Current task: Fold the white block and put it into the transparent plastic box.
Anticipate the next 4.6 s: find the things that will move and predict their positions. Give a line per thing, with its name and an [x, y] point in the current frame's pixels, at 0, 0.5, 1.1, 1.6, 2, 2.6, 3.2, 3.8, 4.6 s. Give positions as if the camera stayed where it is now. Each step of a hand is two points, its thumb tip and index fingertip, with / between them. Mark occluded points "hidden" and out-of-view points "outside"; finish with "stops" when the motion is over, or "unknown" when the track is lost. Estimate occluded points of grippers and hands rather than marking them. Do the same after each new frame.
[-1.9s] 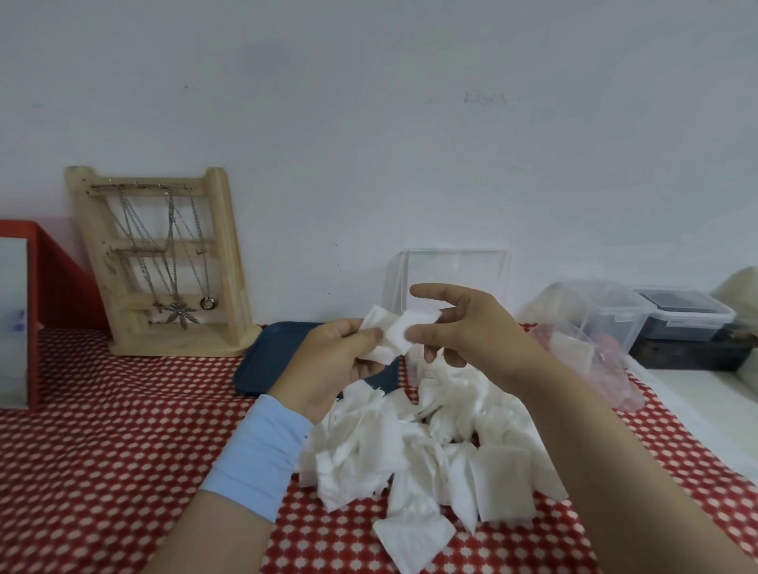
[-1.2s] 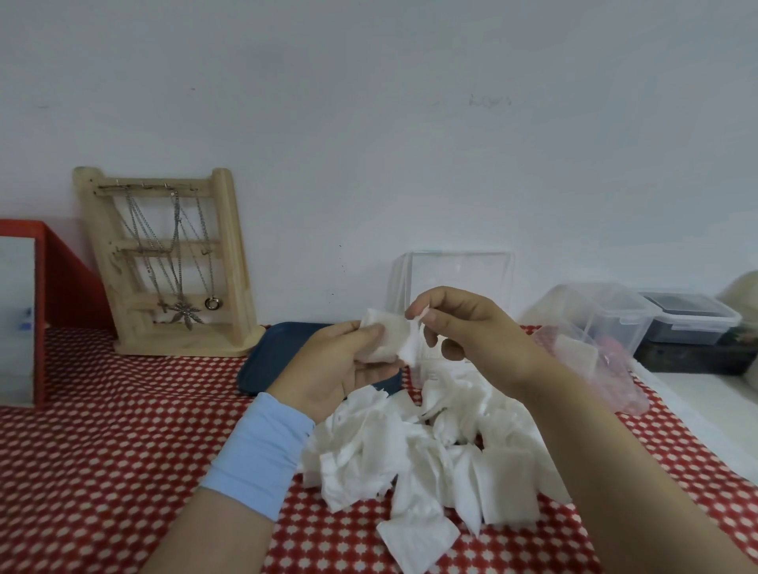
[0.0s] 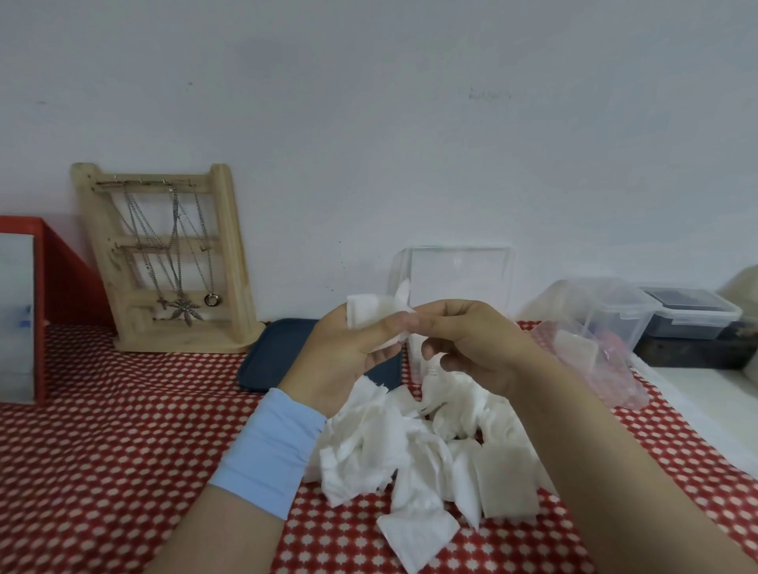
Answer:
stack of white cotton pads: [374, 316] [375, 321] [383, 331] [395, 333] [396, 328] [408, 336] [385, 337] [356, 331] [388, 345]
white cotton pad: [399, 310] [414, 320] [432, 301] [411, 333] [406, 327] [412, 336] [385, 337] [356, 331] hidden
white cotton pad: [384, 434] [384, 434] [384, 434] [384, 434] [384, 434] [384, 434] [384, 434] [381, 437] [401, 340]
left hand: [414, 313]/[413, 312] [395, 325]/[399, 310] [379, 320]/[389, 319] [385, 317]/[404, 325] [377, 313]/[398, 319] [389, 312]/[412, 327] [372, 313]/[382, 328] [353, 312]/[355, 322] [387, 327]/[407, 332]
right hand: [402, 325]/[401, 327] [413, 301]/[409, 329] [432, 301]/[426, 303] [409, 342]/[418, 315] [408, 329]/[431, 327] [411, 344]/[424, 320] [417, 313]/[420, 321] [378, 435]/[369, 416] [405, 334]/[403, 321]

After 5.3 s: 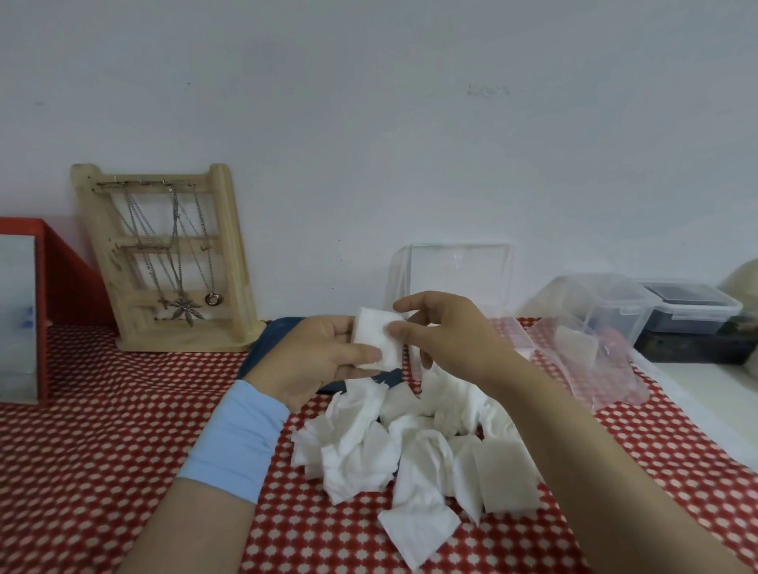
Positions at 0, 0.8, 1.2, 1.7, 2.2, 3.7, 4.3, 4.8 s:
stack of white cotton pads: [378, 338] [330, 321] [357, 331] [384, 337] [389, 335] [448, 314] [493, 332] [464, 326]
white cotton pad: [378, 338] [329, 322] hidden hidden hidden hidden hidden hidden
white cotton pad: [360, 402] [353, 369] [391, 323] [404, 311] [419, 306] [448, 314] hidden hidden
left hand: [380, 353]/[384, 329] [326, 313]/[332, 311] [360, 325]/[372, 325] [377, 313]/[398, 320] [395, 350]/[399, 334] [432, 311]/[412, 285] [454, 321]/[459, 325] [463, 336]/[452, 306]
right hand: [391, 322]/[395, 308] [357, 362]/[355, 371] [397, 318]/[387, 320] [410, 308]/[407, 313] [426, 300]/[436, 320] [447, 297]/[446, 301] [499, 317]/[505, 310] [485, 318]/[477, 331]

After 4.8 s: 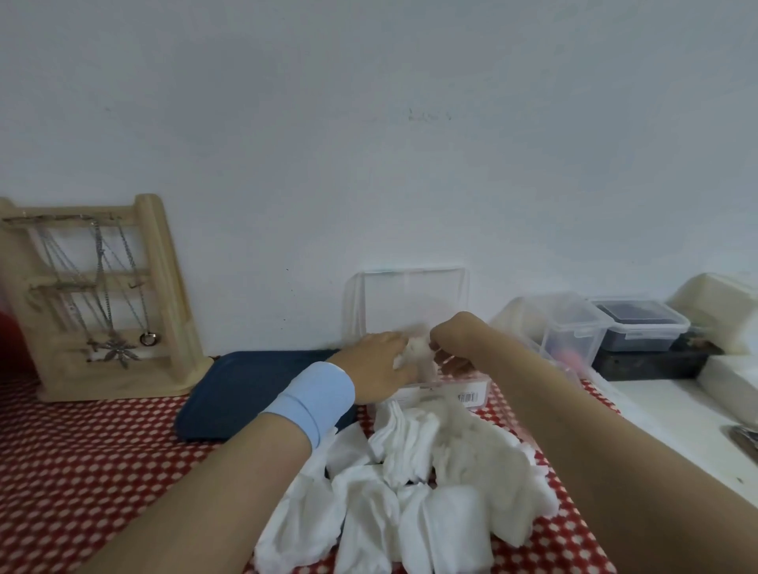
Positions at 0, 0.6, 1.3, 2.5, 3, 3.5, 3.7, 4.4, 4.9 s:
stack of white cotton pads: hidden hidden [437, 371] [404, 394] [341, 365] [289, 376] [286, 374] [315, 379] [343, 392]
white cotton pad: hidden hidden hidden [349, 447] [349, 447] [349, 447] [348, 449] [359, 377] [351, 390]
left hand: [417, 369]/[407, 334] [419, 350]/[420, 336] [425, 345]/[429, 348] [389, 365]/[399, 381] [333, 364]/[343, 361] [278, 364]/[289, 374] [275, 364]/[285, 372] [304, 368]/[317, 374] [330, 378]/[349, 381]
right hand: [442, 346]/[434, 360] [465, 331]/[454, 341] [453, 359]/[452, 366] [403, 372]/[403, 376] [385, 368]/[383, 367] [345, 444]/[346, 415] [356, 445]/[362, 429] [360, 380]/[354, 379] [353, 394]/[347, 376]

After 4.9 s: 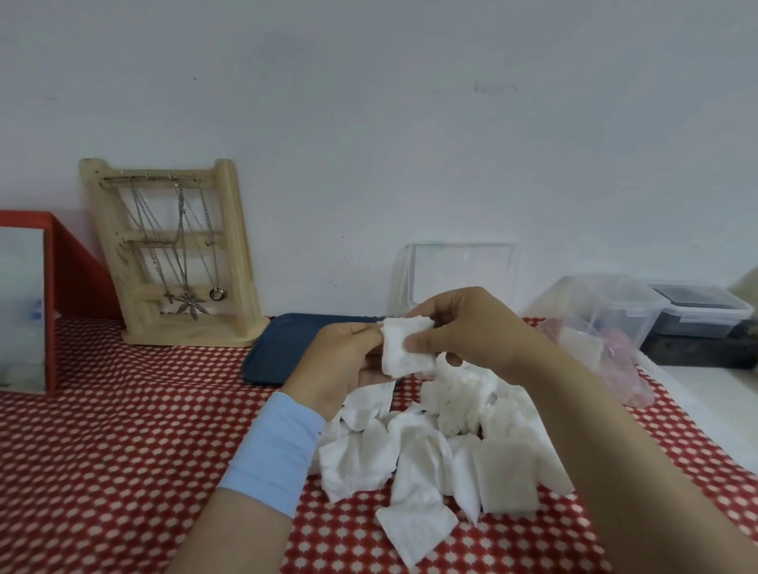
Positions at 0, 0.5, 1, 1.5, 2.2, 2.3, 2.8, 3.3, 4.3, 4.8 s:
stack of white cotton pads: [399, 348] [398, 353] [311, 322] [341, 330] [377, 325] [376, 324] [330, 326] [327, 327] [378, 351] [397, 354]
white cotton pad: [407, 346] [398, 353] [315, 322] [344, 329] hidden hidden hidden hidden hidden hidden
white cotton pad: [366, 401] [366, 401] [363, 400] [379, 328] [378, 325] [376, 324] [331, 326] [328, 327] hidden hidden
white cotton pad: hidden hidden hidden [370, 402] [370, 402] [370, 402] [370, 402] [367, 393] [393, 353] [397, 354]
left hand: [388, 334]/[405, 339] [397, 373]/[404, 342] [310, 314]/[311, 311] [333, 312]/[338, 328] [361, 300]/[380, 313] [378, 321]/[386, 317] [325, 318]/[329, 317] [322, 318]/[324, 318] [379, 337]/[391, 347] [398, 376]/[401, 353]
right hand: [412, 347]/[406, 331] [398, 342]/[397, 337] [354, 382]/[367, 380] [380, 334]/[383, 334] [374, 330]/[396, 328] [374, 329]/[393, 308] [371, 338]/[363, 339] [370, 374]/[367, 376] [386, 332]/[371, 286] [389, 331]/[390, 310]

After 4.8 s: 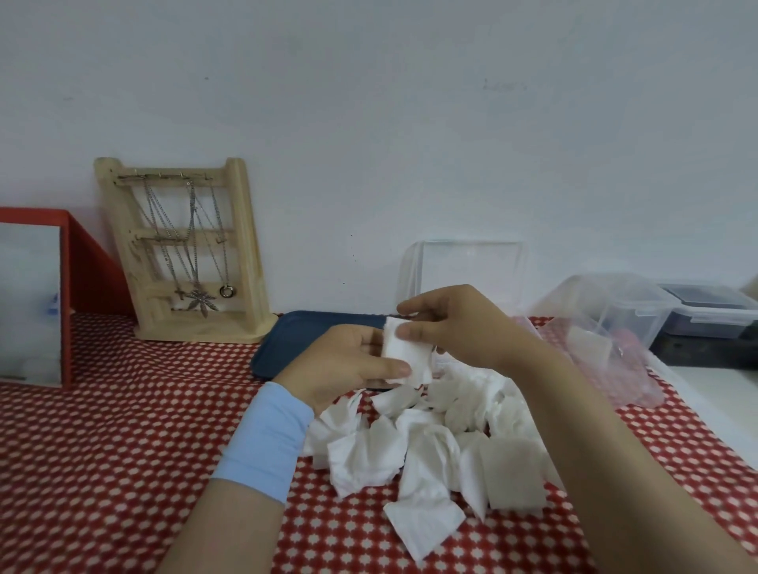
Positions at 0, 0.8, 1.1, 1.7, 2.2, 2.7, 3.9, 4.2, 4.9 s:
stack of white cotton pads: [405, 352] [515, 305] [512, 323] [483, 327] [480, 334] hidden hidden hidden hidden
stack of white cotton pads: hidden hidden hidden hidden hidden [438, 347] [349, 333] [357, 338] [384, 340]
white cotton pad: [394, 400] [394, 400] [394, 400] [394, 400] [394, 400] [394, 400] [394, 400] [396, 397] [402, 336]
left hand: [406, 373]/[409, 351] [497, 314]/[495, 308] [468, 317]/[474, 313] [479, 327]/[469, 303] [443, 319]/[455, 321] [414, 332]/[429, 340] [342, 320]/[347, 319] [351, 326]/[358, 326] [378, 323]/[390, 326]
right hand: [397, 328]/[398, 308] [517, 305]/[526, 308] [519, 308]/[522, 303] [492, 306]/[486, 324] [476, 313]/[457, 311] [434, 331]/[435, 335] [405, 401]/[359, 397] [397, 395]/[389, 390] [399, 333]/[406, 335]

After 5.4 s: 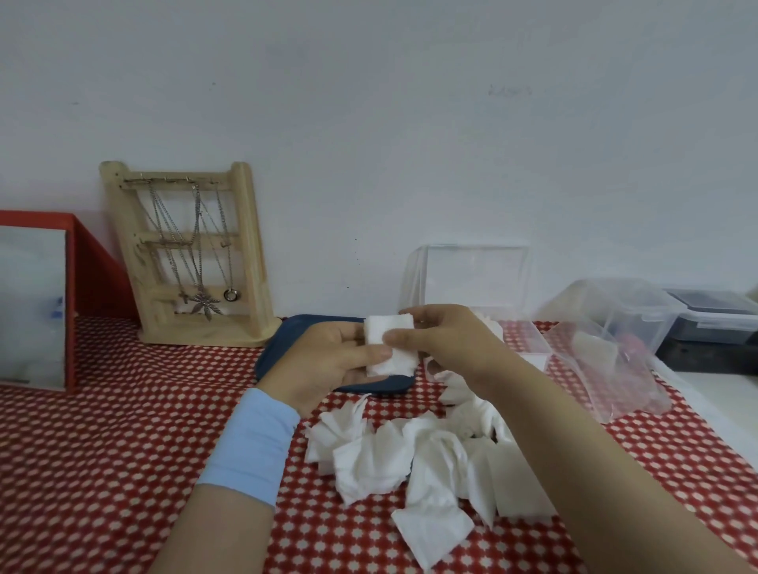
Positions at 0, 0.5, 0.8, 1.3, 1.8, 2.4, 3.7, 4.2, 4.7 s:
stack of white cotton pads: [390, 344] [315, 328] [329, 332] [377, 342] [388, 341] [397, 341] [525, 334] [487, 328] [488, 333]
white cotton pad: [390, 344] [318, 327] [332, 331] hidden hidden hidden hidden hidden hidden
white cotton pad: [347, 419] [347, 419] [367, 362] [399, 336] [392, 340] [397, 341] hidden hidden hidden
left hand: [390, 347]/[394, 335] [308, 317]/[310, 320] [323, 319]/[326, 321] [383, 328]/[390, 329] [377, 330]/[390, 331] [381, 331]/[400, 333] [489, 322]/[488, 329] [488, 336]/[481, 311] [494, 336]/[481, 306]
right hand: [387, 334]/[393, 325] [370, 411]/[340, 407] [375, 354]/[369, 360] [407, 329]/[406, 329] [398, 326]/[403, 335] [402, 319]/[407, 326] [526, 320]/[536, 312] [498, 320]/[499, 334] [495, 319]/[494, 329]

